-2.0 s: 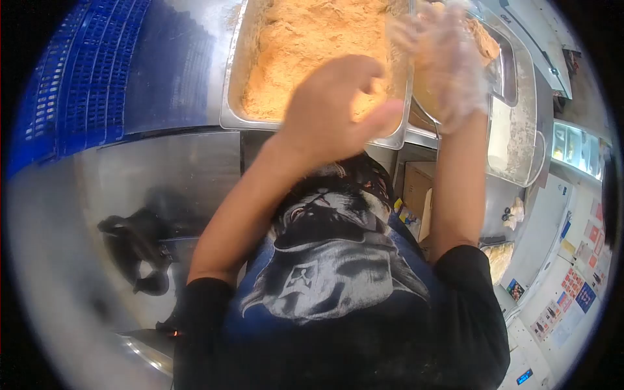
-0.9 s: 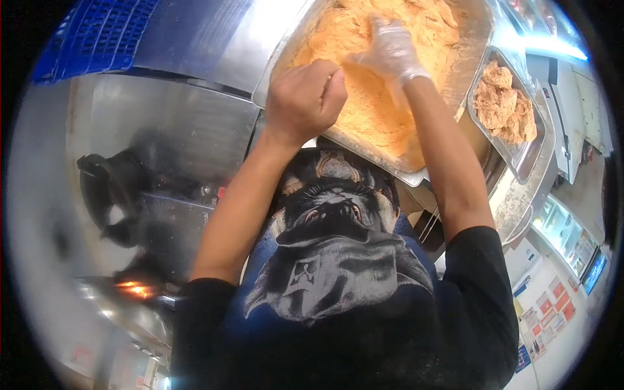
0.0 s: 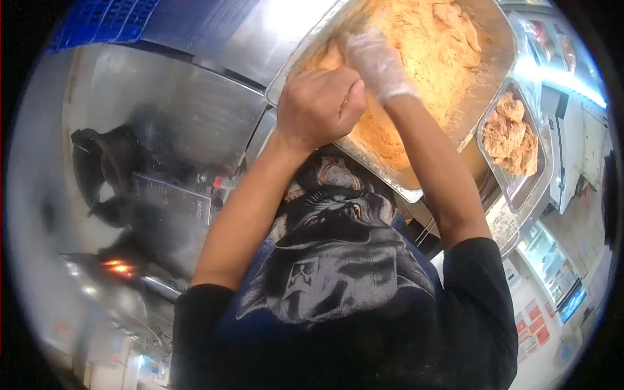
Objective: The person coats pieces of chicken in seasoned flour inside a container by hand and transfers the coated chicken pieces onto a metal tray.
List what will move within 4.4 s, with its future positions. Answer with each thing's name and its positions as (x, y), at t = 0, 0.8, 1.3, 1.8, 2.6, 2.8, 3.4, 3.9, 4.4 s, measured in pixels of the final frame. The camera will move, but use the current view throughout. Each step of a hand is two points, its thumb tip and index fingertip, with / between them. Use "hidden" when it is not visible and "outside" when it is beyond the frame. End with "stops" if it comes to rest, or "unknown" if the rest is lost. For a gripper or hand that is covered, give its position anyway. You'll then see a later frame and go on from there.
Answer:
rounded floured chicken piece: hidden hidden hidden hidden (410, 60) (381, 57) (351, 49) stops
floured chicken piece: hidden hidden hidden hidden hidden hidden (390, 59) (429, 46) (430, 47)
right hand: (350, 59)/(351, 41) (379, 57)/(381, 46) (370, 95)/(368, 83) (405, 45)/(413, 31) (390, 65)/(396, 65) (384, 78)/(407, 62) (390, 68)/(394, 60) (411, 41)/(419, 37) (415, 49)/(421, 50)

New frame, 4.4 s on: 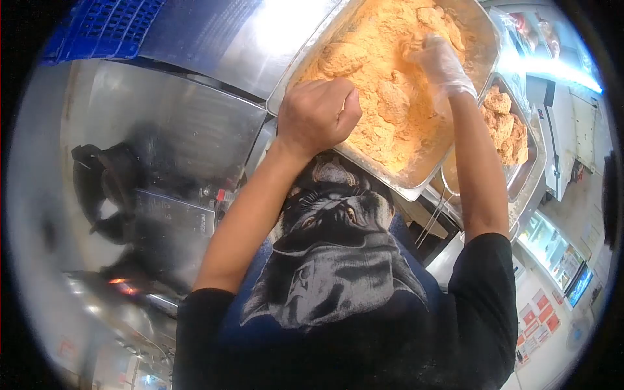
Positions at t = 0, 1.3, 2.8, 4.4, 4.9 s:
floured chicken piece: (416, 51) (448, 58) (509, 144) stops
right hand: (403, 54)/(408, 54) (447, 58)/(446, 51) (514, 144)/(519, 140) (454, 84)/(456, 79) (399, 98)/(409, 96)

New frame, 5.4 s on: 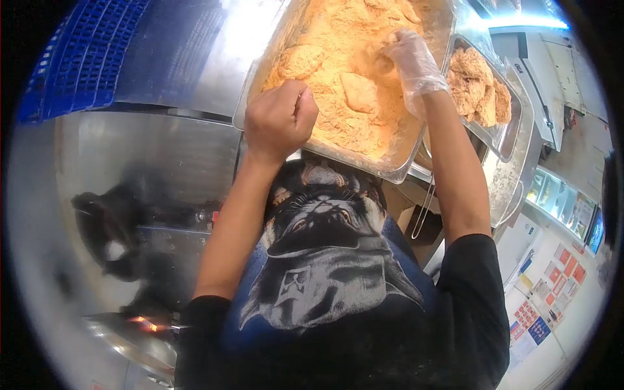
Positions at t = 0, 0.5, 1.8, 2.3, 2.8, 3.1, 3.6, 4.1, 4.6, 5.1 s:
flat oval floured chicken piece: (360, 93) (360, 93) (360, 93) (360, 93) (349, 91) (358, 67) (352, 59) (359, 63) stops
large floured chicken piece: (383, 60) (369, 43) (446, 57) (467, 77) (481, 93) stops
left hand: (307, 90)/(304, 95) (305, 90)/(304, 92) (309, 91)/(308, 93) (307, 90)/(306, 92) (305, 89)/(304, 91) (304, 89)/(304, 89) (303, 89)/(303, 89) (319, 95)/(317, 91) (409, 135)/(398, 130) (417, 138)/(400, 136)
right hand: (376, 51)/(375, 49) (364, 51)/(367, 45) (462, 64)/(457, 53) (441, 42)/(438, 45) (340, 85)/(343, 75) (354, 79)/(355, 73) (366, 66)/(366, 62) (392, 45)/(380, 49) (428, 42)/(398, 32) (422, 40)/(396, 32)

